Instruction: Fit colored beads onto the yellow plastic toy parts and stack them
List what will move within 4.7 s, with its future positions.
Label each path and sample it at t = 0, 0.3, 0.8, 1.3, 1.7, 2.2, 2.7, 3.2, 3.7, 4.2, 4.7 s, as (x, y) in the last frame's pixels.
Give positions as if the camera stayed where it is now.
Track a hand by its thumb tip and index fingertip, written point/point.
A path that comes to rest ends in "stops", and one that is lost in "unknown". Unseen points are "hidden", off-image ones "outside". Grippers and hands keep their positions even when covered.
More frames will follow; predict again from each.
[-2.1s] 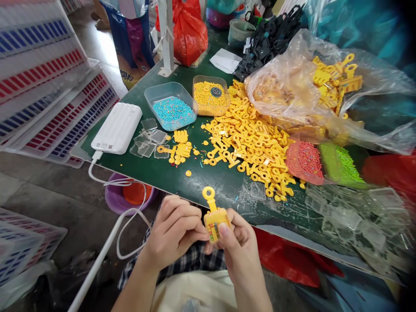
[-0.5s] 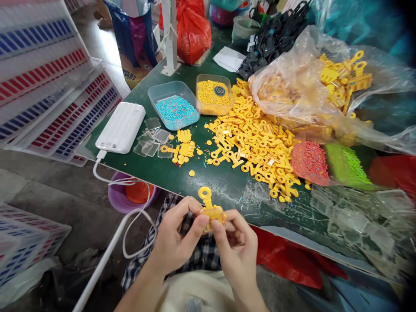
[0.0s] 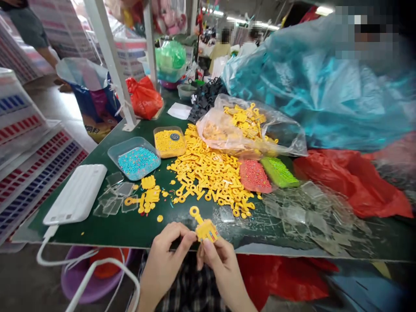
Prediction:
assembled yellow toy with beads: (205, 229) (259, 149) hidden hidden hidden hidden hidden hidden hidden hidden hidden
yellow ring handle piece: hidden hidden hidden hidden (230, 223) (191, 209) (175, 205) (168, 215) stops
clear plastic cover: hidden hidden hidden hidden hidden (293, 206) (253, 225) (196, 222) (285, 214) hidden hidden
left hand: (192, 231)/(188, 250) (172, 206)/(171, 220) (172, 207)/(173, 222) (186, 210)/(188, 214) (225, 224)/(230, 223) (195, 215)/(191, 205) (184, 209)/(176, 198) (173, 210)/(169, 211) (172, 212)/(170, 214) (174, 210)/(173, 213) (173, 210)/(173, 213)
right hand: (205, 241)/(198, 262) (258, 149)/(252, 168) (232, 160)/(240, 168) (227, 184)/(224, 183) (244, 226)/(243, 218) (279, 215)/(288, 209) (243, 227)/(250, 213) (203, 219)/(195, 216) (278, 209)/(274, 202) (225, 161)/(221, 159) (219, 159)/(221, 156)

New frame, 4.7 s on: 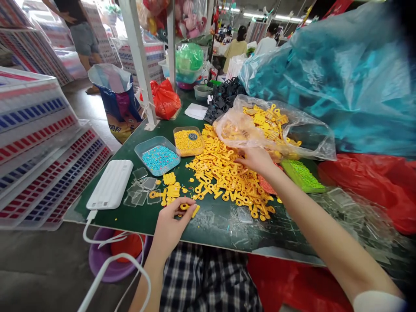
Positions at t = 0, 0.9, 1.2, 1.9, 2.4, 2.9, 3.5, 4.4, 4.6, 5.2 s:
yellow ring handle piece: (190, 208) (196, 213) (203, 216) (206, 210) (204, 208) (202, 210) (204, 210) hidden hidden hidden
left hand: (196, 205)/(195, 207) (203, 210)/(202, 212) (211, 213)/(210, 217) (214, 207)/(212, 207) (175, 159)/(175, 162) (177, 163)/(180, 162) (174, 155)/(172, 156) (220, 209)/(218, 213) (218, 203)/(215, 209) (221, 207)/(219, 212)
right hand: (238, 159)/(239, 155) (221, 222)/(220, 216) (218, 225)/(219, 226) (223, 220)/(219, 215) (222, 220)/(221, 215) (220, 221)/(217, 215) (223, 219)/(219, 213) (224, 218)/(222, 208) stops

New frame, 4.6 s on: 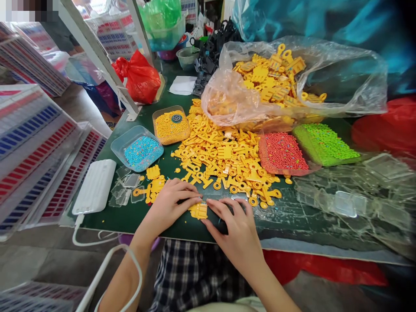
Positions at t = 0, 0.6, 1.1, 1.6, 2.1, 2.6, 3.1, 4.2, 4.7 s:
left hand: (201, 198)/(202, 202) (205, 202)/(207, 205) (143, 143)/(144, 144) (180, 132)/(177, 133) (186, 124)/(183, 126) (205, 203)/(206, 204) (196, 201)/(203, 198) (170, 123)/(168, 128) (204, 199)/(208, 197)

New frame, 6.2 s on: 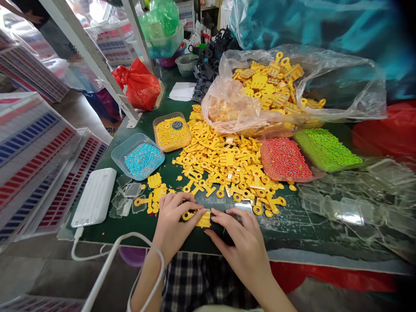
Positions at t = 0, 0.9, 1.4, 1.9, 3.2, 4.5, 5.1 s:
left hand: (202, 206)/(202, 210) (203, 210)/(200, 213) (207, 211)/(205, 213) (202, 207)/(198, 211) (197, 213)/(197, 220) (196, 214)/(193, 218) (177, 126)/(169, 128)
right hand: (211, 225)/(210, 219) (210, 225)/(209, 211) stops

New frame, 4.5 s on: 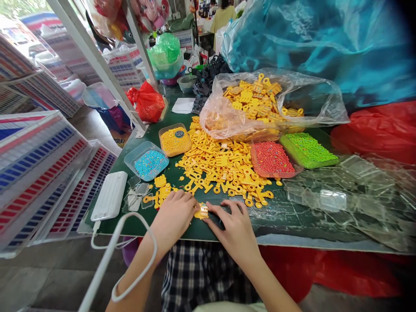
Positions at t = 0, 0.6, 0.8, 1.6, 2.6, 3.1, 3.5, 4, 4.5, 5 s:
left hand: (196, 206)/(194, 210) (180, 134)/(173, 136) (246, 140)/(239, 142) (275, 163)/(268, 163) (181, 196)/(184, 197) (196, 206)/(198, 208) (203, 212)/(204, 213) (202, 210)/(205, 211) stops
right hand: (208, 214)/(207, 205) (206, 216)/(208, 204) (205, 215)/(209, 203) (206, 216)/(210, 210) (317, 146)/(326, 151) (315, 156)/(321, 158) (266, 168)/(269, 166) (211, 221)/(206, 221) (214, 219)/(209, 216) (211, 216)/(207, 215)

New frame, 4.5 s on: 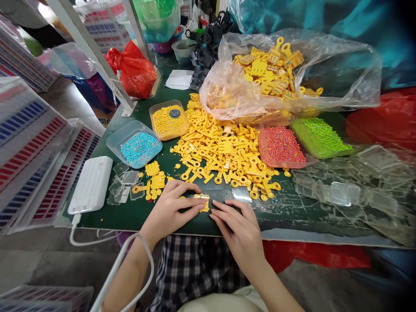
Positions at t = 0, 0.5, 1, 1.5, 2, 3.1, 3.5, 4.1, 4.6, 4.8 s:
yellow ring handle piece: hidden hidden (179, 201) (176, 204) (175, 205) (197, 202) (188, 204) (184, 205) (181, 205) (180, 206)
clear plastic cover: hidden hidden hidden hidden hidden (331, 195) (326, 186) (205, 197) (198, 216) (199, 202)
left hand: (202, 202)/(207, 202) (198, 203)/(204, 202) (192, 194)/(198, 190) (192, 195)/(197, 190) (190, 194)/(196, 191) (212, 198)/(208, 199) (201, 199)/(196, 202) (199, 208)/(199, 193) (205, 227)/(200, 201) (204, 213)/(197, 191)
right hand: (215, 214)/(210, 211) (211, 211)/(207, 209) (199, 205)/(197, 205) (198, 203)/(195, 201) (254, 205)/(242, 195) (316, 197)/(321, 183) (327, 191)/(323, 188) (204, 204)/(209, 207) (205, 226)/(193, 213) (216, 212)/(208, 193)

